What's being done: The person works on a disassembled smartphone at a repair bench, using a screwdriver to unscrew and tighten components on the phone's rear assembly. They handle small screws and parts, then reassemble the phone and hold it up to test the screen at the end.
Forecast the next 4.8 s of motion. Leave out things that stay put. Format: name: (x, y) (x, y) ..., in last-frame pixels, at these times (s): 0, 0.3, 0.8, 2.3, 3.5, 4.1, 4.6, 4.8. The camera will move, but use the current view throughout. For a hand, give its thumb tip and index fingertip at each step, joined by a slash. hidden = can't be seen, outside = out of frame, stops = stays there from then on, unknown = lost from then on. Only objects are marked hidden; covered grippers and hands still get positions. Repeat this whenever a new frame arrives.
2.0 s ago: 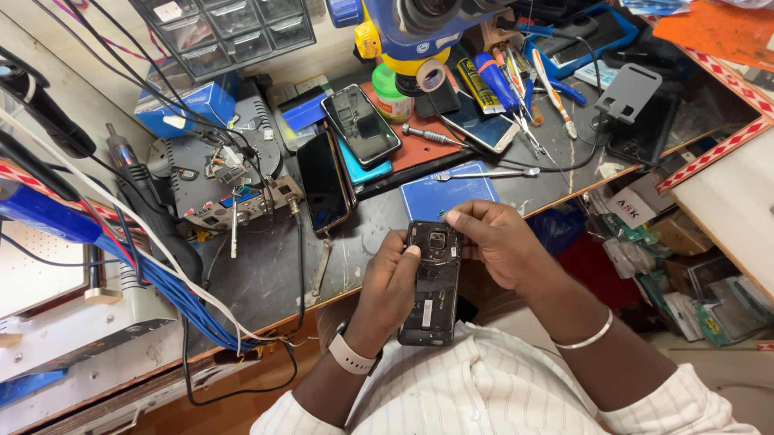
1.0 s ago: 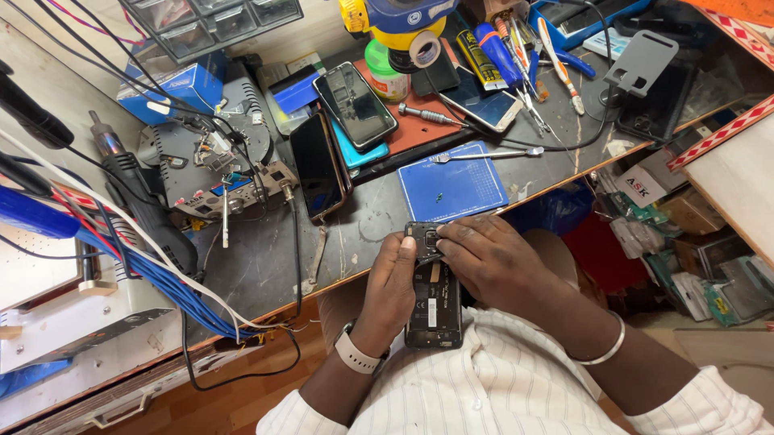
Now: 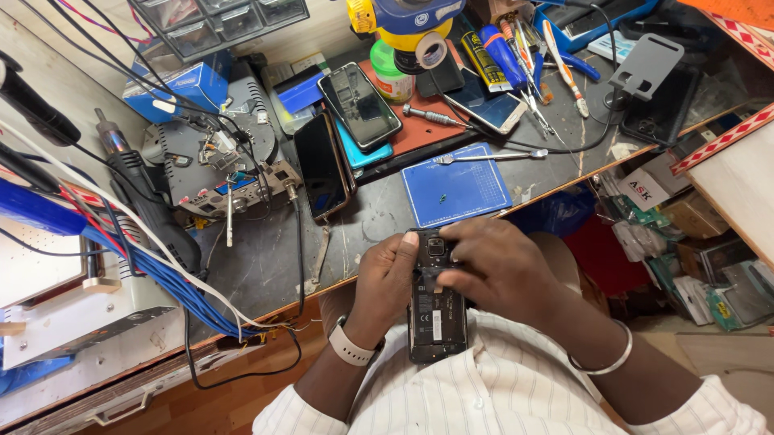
black smartphone with open back: (437, 296) (445, 299) (448, 305) (447, 293) (454, 302) (463, 303) (472, 306) (469, 306)
black motherboard cover with camera window: (433, 250) (447, 255) (451, 263) (438, 246) (439, 248) (453, 260) (464, 267) (461, 268)
left hand: (414, 234)/(430, 257) (425, 239)/(446, 256) (431, 247)/(437, 274) (418, 231)/(437, 226) (426, 259)/(439, 235) (429, 246)/(447, 242) (446, 254)/(452, 258) (444, 252)/(451, 263)
right hand: (448, 269)/(461, 253) (467, 235)/(455, 241) (454, 243)/(449, 253) (464, 264)/(457, 231) (473, 256)/(451, 237) (479, 276)/(449, 245) (462, 248)/(461, 248) (460, 250)/(463, 251)

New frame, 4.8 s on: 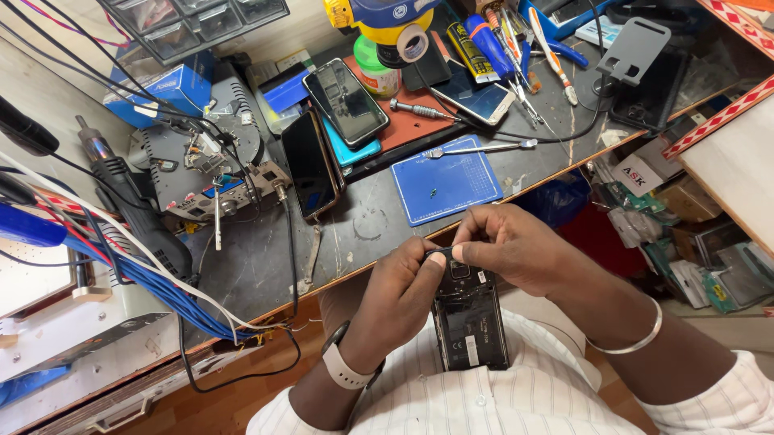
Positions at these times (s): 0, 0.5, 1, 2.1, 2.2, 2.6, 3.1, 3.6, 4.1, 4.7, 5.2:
black smartphone with open back: (468, 309) (472, 309) (463, 280) (431, 265) (420, 250) (392, 220) (390, 214) (402, 222) (401, 222) (397, 203) (397, 204)
black motherboard cover with camera window: (458, 271) (461, 267) (453, 232) (425, 222) (410, 208) (388, 182) (385, 179) (395, 189) (393, 187) (385, 163) (385, 165)
silver precision screwdriver: (421, 110) (421, 110) (421, 110) (421, 110) (421, 110) (421, 110) (458, 108) (464, 154) (471, 145) (443, 149) (443, 152)
left hand: (440, 255)/(448, 266) (446, 263)/(455, 257) (429, 240)/(442, 238) (415, 234)/(417, 216) (405, 223)/(395, 192) (379, 194)/(388, 167) (375, 186)/(383, 164) (384, 194)/(392, 171) (381, 195)/(387, 174) (404, 185)/(398, 173) (404, 182)/(398, 176)
right hand: (456, 252)/(460, 252) (454, 248)/(457, 254) (484, 221)/(468, 227) (445, 234)/(432, 216) (445, 207)/(438, 189) (456, 110)/(456, 101) (447, 123)/(446, 107) (459, 160)/(469, 123) (464, 151)/(478, 115) (440, 151)/(452, 120) (437, 156)/(450, 126)

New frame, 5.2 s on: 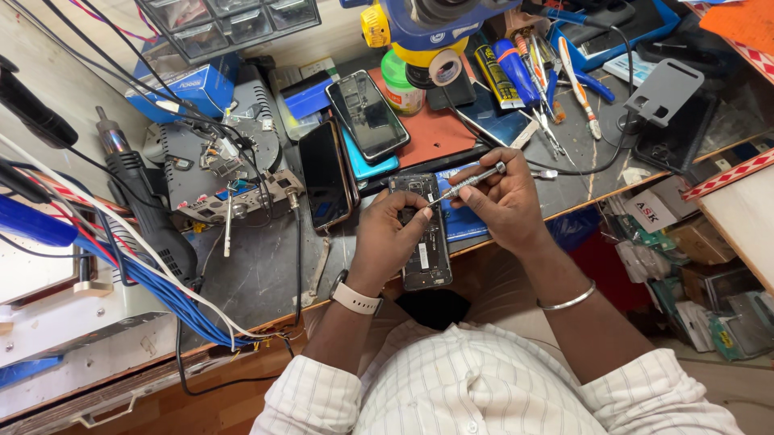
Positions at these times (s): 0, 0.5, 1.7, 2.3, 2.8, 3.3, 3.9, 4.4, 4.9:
black smartphone with open back: (422, 234) (424, 232) (429, 241) (426, 248) stops
black motherboard cover with camera window: (414, 193) (416, 190) (430, 204) (427, 210) (423, 208) stops
silver precision screwdriver: (469, 182) (472, 182) (478, 189) (461, 189) (456, 185) (457, 184) (453, 194) (451, 195) (492, 198)
left hand: (431, 213)/(425, 205) (431, 210)/(426, 205) (420, 206)/(426, 185) (420, 212)/(424, 187) (416, 209)/(421, 185) (418, 213)/(426, 189) (417, 214)/(424, 188) (412, 217)/(420, 192) (418, 215)/(417, 192)
right hand: (467, 191)/(483, 162) (467, 190)/(483, 164) (459, 195)/(480, 165) (447, 202)/(456, 171) (446, 199)/(450, 164) (444, 200)/(454, 167) (448, 205)/(459, 174) (446, 209)/(456, 178) (481, 203)/(498, 175)

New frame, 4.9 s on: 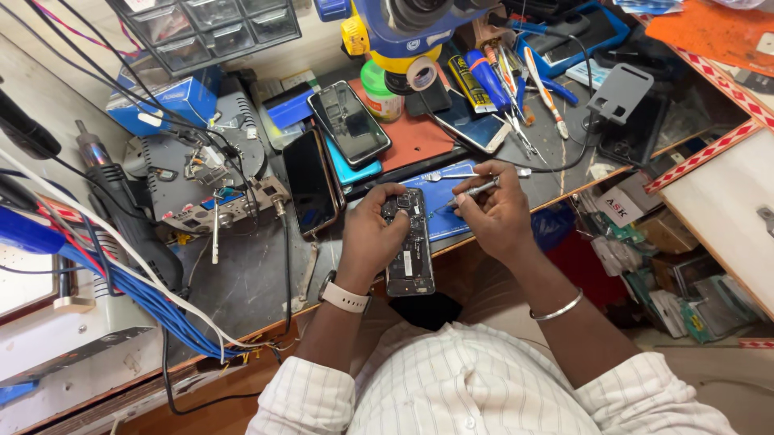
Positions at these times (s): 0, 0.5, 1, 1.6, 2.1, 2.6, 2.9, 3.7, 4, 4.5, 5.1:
silver precision screwdriver: (472, 193) (476, 187) (458, 193) (458, 193) (462, 191) (470, 191) (471, 196) (453, 204) (460, 195) stops
left hand: (403, 212)/(401, 191) (400, 213)/(399, 192) (412, 219)/(412, 203) (415, 216)/(413, 206) (418, 214)/(416, 204) (417, 215)/(416, 206) stops
right hand: (462, 198)/(476, 171) (466, 193)/(482, 167) (453, 199)/(467, 175) (453, 200)/(467, 177) (455, 198)/(471, 176) (464, 197)/(481, 176) (459, 203)/(477, 182) (441, 211)/(451, 190) (452, 204)/(467, 182) stops

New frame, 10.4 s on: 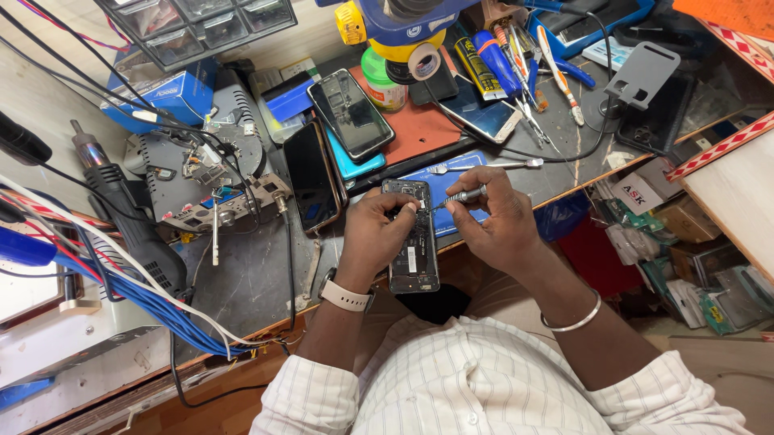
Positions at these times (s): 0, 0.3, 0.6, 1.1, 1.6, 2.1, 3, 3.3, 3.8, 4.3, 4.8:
silver precision screwdriver: (462, 197) (455, 199) (450, 197) (446, 200) (445, 201) (446, 205) (455, 194) (455, 194) (460, 186) (450, 182) (444, 184)
left hand: (412, 208)/(415, 203) (412, 208)/(414, 203) (412, 208)/(413, 201) (412, 211)/(412, 203) (416, 218)/(414, 209) (419, 220)/(415, 210) (415, 220)/(414, 209) (415, 220)/(414, 210) (410, 220)/(398, 202) stops
right hand: (450, 204)/(463, 182) (442, 213)/(456, 184) (442, 208)/(447, 173) (441, 209)/(440, 171) (434, 211)/(436, 170) (431, 215)/(438, 176) (444, 207)/(456, 174) (444, 207)/(456, 176) (448, 197)/(459, 168) (443, 193)/(449, 161) (430, 193)/(441, 163)

